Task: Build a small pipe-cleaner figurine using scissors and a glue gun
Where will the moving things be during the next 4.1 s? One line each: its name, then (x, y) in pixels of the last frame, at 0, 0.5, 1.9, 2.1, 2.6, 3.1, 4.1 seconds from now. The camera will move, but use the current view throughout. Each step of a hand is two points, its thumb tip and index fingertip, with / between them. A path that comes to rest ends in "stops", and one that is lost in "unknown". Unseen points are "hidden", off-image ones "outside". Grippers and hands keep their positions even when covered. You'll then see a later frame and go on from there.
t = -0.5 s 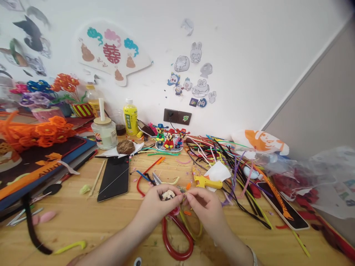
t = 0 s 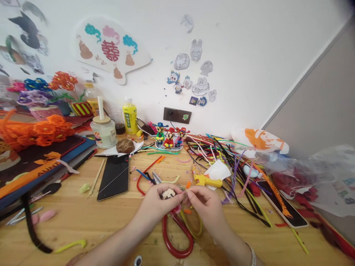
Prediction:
large scissors with red and yellow handles: (171, 209) (171, 209) (170, 205) (170, 201) (185, 190) (183, 196) (186, 201)
pipe-cleaner figurine head with pink hat: (170, 197) (171, 196) (163, 175) (160, 174) (146, 169) (149, 172) (151, 174)
left hand: (188, 195)/(184, 198) (186, 194)/(183, 196) (166, 171)/(165, 168) (161, 166)/(162, 163) (148, 163)/(148, 160) (153, 164)/(152, 165) (158, 165)/(155, 167)
right hand: (188, 193)/(184, 199) (188, 191)/(185, 199) (176, 219)/(177, 201) (179, 219)/(173, 194) (180, 206)/(177, 185) (185, 207)/(170, 194) (182, 209)/(179, 203)

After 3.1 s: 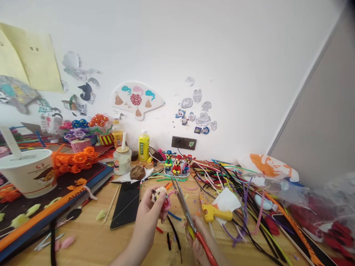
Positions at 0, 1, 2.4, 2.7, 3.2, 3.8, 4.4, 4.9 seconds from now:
large scissors with red and yellow handles: (192, 225) (195, 231) (174, 251) stops
pipe-cleaner figurine head with pink hat: (162, 197) (164, 200) (188, 220) (191, 222) (191, 221) (188, 212) (188, 215) (191, 214)
left hand: (166, 190)/(165, 191) (170, 191)/(167, 193) (193, 218)/(187, 214) (189, 210)/(189, 215) (188, 210)/(192, 213) (193, 220)/(187, 212) (194, 224)/(186, 216) (194, 219)/(188, 220)
right hand: (194, 237)/(180, 224) (192, 239)/(188, 234) (200, 209)/(197, 216) (201, 208)/(198, 217) (200, 208)/(197, 216) (197, 211)/(196, 220) (197, 216)/(199, 229) (199, 214)/(199, 225)

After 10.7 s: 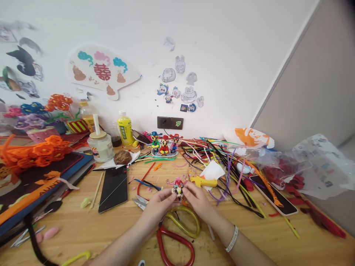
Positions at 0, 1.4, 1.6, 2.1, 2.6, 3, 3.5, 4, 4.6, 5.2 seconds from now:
left hand: (180, 195)/(184, 191) (179, 197)/(181, 193) (180, 197)/(181, 192) (180, 196)/(181, 193) (180, 196)/(183, 191) (181, 195)/(183, 195) (181, 195)/(183, 193) (181, 195)/(183, 193) (177, 190)/(180, 192) (173, 185)/(174, 184)

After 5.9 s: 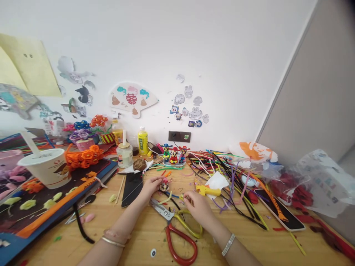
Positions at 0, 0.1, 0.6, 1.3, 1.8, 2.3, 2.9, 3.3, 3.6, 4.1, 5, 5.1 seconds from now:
pipe-cleaner figurine head with pink hat: (164, 185) (165, 185) (165, 184) (183, 189) (185, 189) (184, 191) (184, 190) (183, 191) (183, 192) (178, 181) (177, 183) (177, 184)
left hand: (165, 179)/(166, 177) (164, 178)/(165, 176) (163, 179)/(163, 177) (180, 186)/(180, 180) (183, 192)/(184, 191) (180, 193)/(182, 195) (181, 192)/(180, 194) (182, 193)/(179, 194) (182, 194)/(179, 195) (180, 186)/(177, 183) (180, 187)/(178, 184) (180, 188)/(180, 185)
right hand: (186, 199)/(183, 200) (186, 200)/(183, 200) (184, 203)/(181, 206) (183, 191)/(181, 190) (185, 191)/(183, 192) (184, 195)/(182, 193) (189, 192)/(186, 193) (189, 193)/(187, 199) (189, 195)/(186, 199) (189, 194)/(185, 192) (188, 192)/(190, 188) (189, 191)/(190, 187)

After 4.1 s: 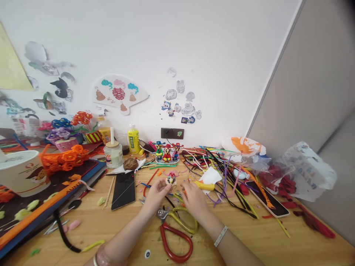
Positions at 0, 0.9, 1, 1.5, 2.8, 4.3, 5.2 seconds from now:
pipe-cleaner figurine head with pink hat: (171, 179) (170, 182) (170, 182) (172, 183) (174, 185) stops
short cream pipe-cleaner piece: hidden (185, 183) (183, 183) (184, 185) (182, 188) (185, 185) (182, 191)
left hand: (173, 185)/(170, 181) (174, 185)/(172, 182) (174, 186)/(173, 183) (175, 185)/(174, 183) (176, 187)/(175, 183) (178, 191)/(176, 183) (177, 191)/(174, 181)
right hand: (183, 191)/(179, 190) (182, 190)/(184, 185) (183, 188)/(184, 184) (186, 186)/(187, 195) (185, 189)/(186, 199) (184, 187)/(184, 192) (186, 191)/(188, 199)

